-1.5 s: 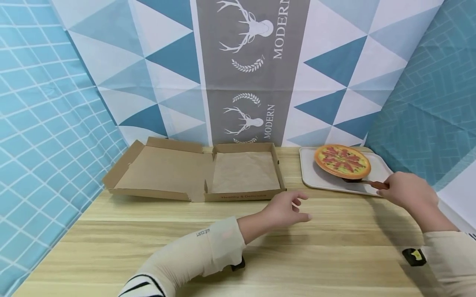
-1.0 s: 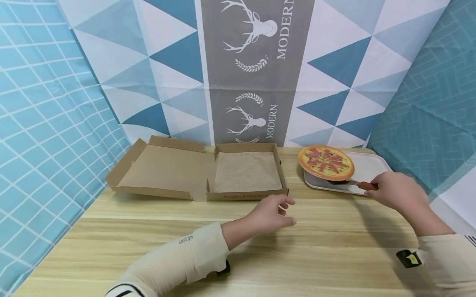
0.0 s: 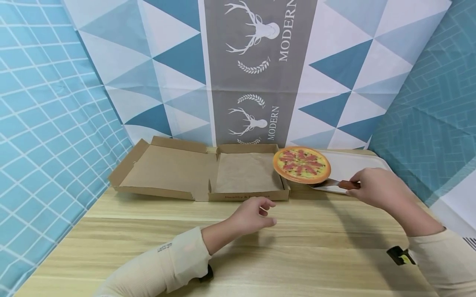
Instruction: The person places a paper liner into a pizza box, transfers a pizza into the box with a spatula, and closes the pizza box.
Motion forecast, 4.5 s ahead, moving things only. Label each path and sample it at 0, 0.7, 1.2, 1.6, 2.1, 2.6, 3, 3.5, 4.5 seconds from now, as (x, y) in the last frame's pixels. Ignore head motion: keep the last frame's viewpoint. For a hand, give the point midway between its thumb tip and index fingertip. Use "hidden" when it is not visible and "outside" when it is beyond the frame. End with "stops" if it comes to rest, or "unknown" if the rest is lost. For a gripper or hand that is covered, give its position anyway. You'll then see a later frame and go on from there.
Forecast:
round toy pizza: (301, 165) (283, 164) (271, 165) (265, 163) (262, 163) (257, 166) (252, 169) (249, 169) (248, 168)
metal spatula with wooden handle: (327, 182) (308, 181) (296, 180) (290, 178) (286, 178) (282, 180) (278, 182) (275, 181) (273, 175)
left hand: (273, 216) (259, 210) (241, 203) (227, 193) (212, 182) stops
right hand: (347, 196) (327, 191) (312, 189) (305, 187) (302, 187) (297, 188) (292, 189) (288, 187) (285, 174)

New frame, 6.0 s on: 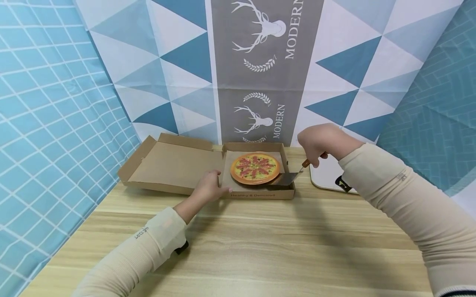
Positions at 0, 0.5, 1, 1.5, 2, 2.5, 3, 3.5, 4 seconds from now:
metal spatula with wooden handle: (290, 177) (300, 176) (308, 175) (308, 179) (301, 183) (300, 183) (305, 183) (314, 181) (325, 178)
left hand: (221, 181) (220, 182) (220, 182) (220, 182) (221, 181) (226, 184) (233, 184) (244, 186) (252, 197)
right hand: (315, 163) (321, 160) (338, 159) (339, 176) (330, 189) (329, 190) (335, 193) (344, 193) (354, 190)

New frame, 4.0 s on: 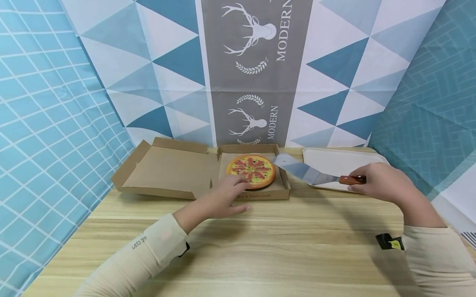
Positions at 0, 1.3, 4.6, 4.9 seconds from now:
metal spatula with wooden handle: (318, 177) (345, 175) (378, 184) (382, 187)
left hand: (247, 198) (249, 216) (242, 222) (239, 218)
right hand: (346, 187) (372, 189) (388, 182) (357, 178)

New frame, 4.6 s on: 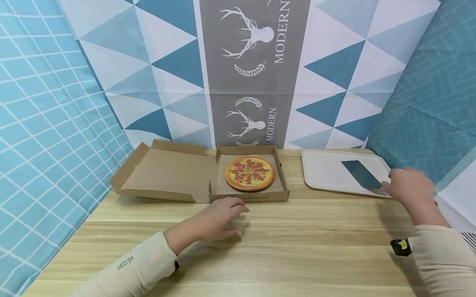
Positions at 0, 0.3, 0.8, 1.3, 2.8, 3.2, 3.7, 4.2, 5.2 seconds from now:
left hand: (241, 223) (238, 220) (227, 208) (202, 190) (114, 183) (130, 178) (129, 170) (141, 161) (146, 155)
right hand: (386, 183) (355, 179) (312, 175) (291, 166) (277, 169) (277, 172) (277, 179) (279, 176) (280, 161)

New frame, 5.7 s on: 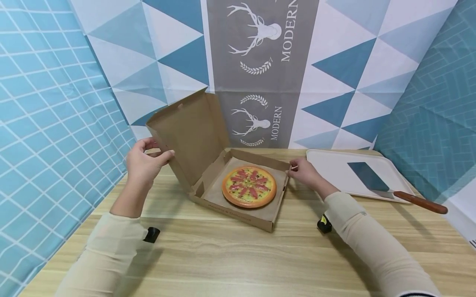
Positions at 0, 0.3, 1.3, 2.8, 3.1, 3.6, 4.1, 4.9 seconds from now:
cardboard pizza box: (224, 170) (227, 169) (242, 167) (250, 169) (249, 169) (250, 170) (250, 170) (254, 165)
left hand: (160, 146) (167, 142) (192, 132) (204, 138) (204, 137) (203, 136) (204, 136) (210, 133)
right hand: (285, 167) (288, 177) (295, 186) (294, 199) (293, 191) (286, 147) (279, 132) (283, 126)

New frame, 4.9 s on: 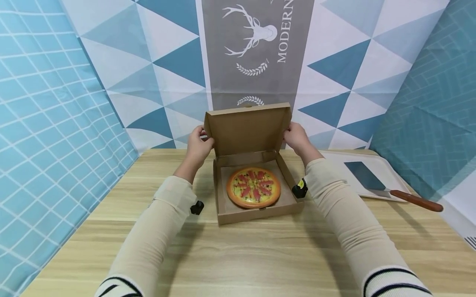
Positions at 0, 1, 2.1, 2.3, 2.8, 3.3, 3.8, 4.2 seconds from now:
cardboard pizza box: (251, 167) (260, 171) (263, 182) stops
left hand: (207, 135) (216, 147) (217, 170) (217, 176) (219, 190) stops
right hand: (280, 127) (290, 140) (299, 164) (302, 170) (306, 179) (300, 184) (298, 188) (296, 191)

